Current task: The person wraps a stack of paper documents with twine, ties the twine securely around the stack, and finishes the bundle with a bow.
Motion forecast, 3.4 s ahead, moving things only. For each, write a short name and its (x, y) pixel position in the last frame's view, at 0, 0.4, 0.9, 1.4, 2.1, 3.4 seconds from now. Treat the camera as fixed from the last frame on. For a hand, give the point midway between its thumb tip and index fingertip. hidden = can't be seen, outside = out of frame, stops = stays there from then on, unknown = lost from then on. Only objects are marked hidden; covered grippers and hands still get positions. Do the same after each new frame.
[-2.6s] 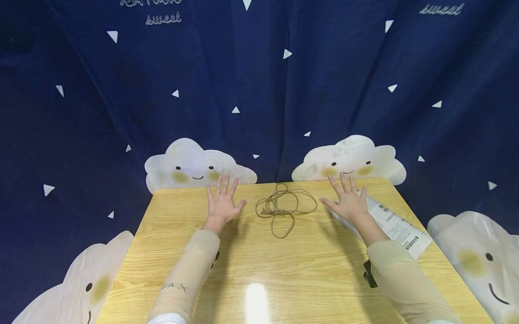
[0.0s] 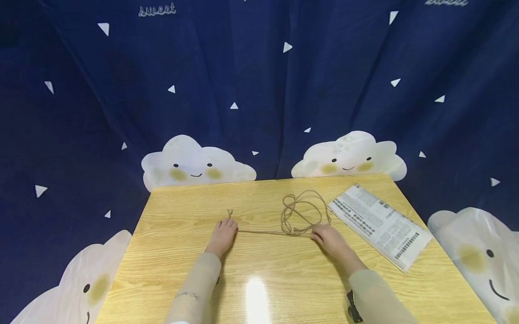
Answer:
brown twine: (292, 223) (299, 220) (291, 224) (288, 226) (284, 232) (284, 237)
left hand: (239, 231) (215, 229) (245, 225) (288, 252) (258, 240) (232, 231)
right hand: (312, 236) (320, 236) (308, 241) (292, 246) (308, 241) (322, 221)

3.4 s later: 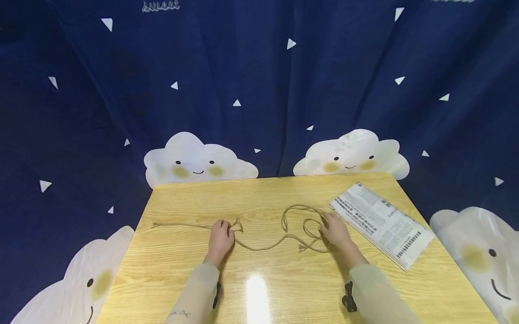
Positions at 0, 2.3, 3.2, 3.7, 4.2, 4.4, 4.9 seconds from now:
brown twine: (285, 235) (293, 245) (281, 288) (282, 288) (277, 258) (275, 246) (269, 243)
left hand: (234, 228) (265, 253) (242, 249) (241, 252) (225, 248) (221, 247) (212, 244)

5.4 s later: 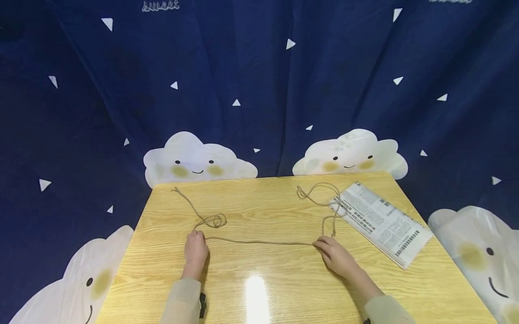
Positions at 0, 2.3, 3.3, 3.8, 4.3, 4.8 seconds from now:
stack of folded newspapers: (381, 221) (381, 221) (374, 232) (376, 236) (371, 241) (345, 226)
left hand: (207, 241) (363, 246) unknown
right hand: (318, 246) (412, 242) (412, 260) unknown

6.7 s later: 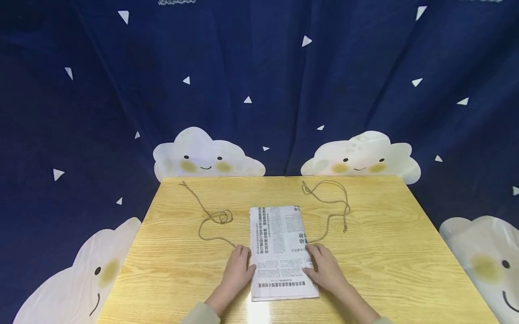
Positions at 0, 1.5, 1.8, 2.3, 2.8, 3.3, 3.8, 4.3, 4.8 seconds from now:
brown twine: (312, 241) (312, 241) (312, 241) (312, 241) (245, 223) (244, 224) (244, 226) (245, 220) (249, 202)
stack of folded newspapers: (281, 249) (273, 226) stops
left hand: (255, 261) (253, 232) (254, 230) (240, 222) (238, 221) (234, 219) (236, 218) (232, 197) (272, 192)
right hand: (307, 258) (294, 234) (294, 230) (294, 230) (296, 234) (297, 240) stops

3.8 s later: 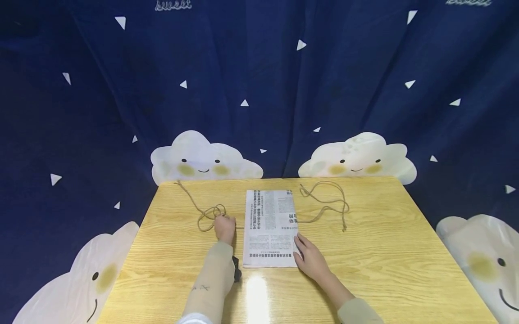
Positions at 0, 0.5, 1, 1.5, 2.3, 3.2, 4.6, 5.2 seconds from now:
brown twine: (242, 228) (243, 222) (247, 204) (280, 209) (278, 215) (274, 216) (310, 215) (312, 215)
left hand: (234, 221) (230, 200) (269, 194) (281, 221) (254, 217) (254, 222) stops
right hand: (296, 244) (296, 245) (296, 245) (296, 245) (296, 243) (282, 219) (332, 218) (331, 215)

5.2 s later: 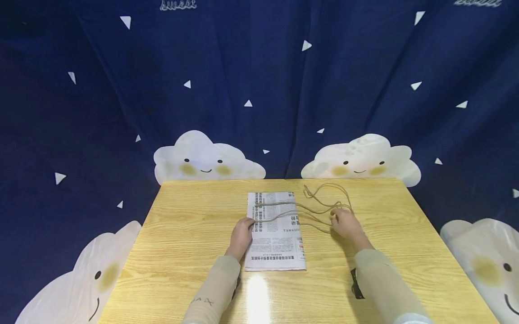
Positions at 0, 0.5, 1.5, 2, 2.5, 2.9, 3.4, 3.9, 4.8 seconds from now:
brown twine: (315, 216) (311, 218) (321, 219) (326, 219) (330, 221) (330, 221) (331, 223) (331, 227) (323, 228)
right hand: (333, 216) (317, 217) unknown

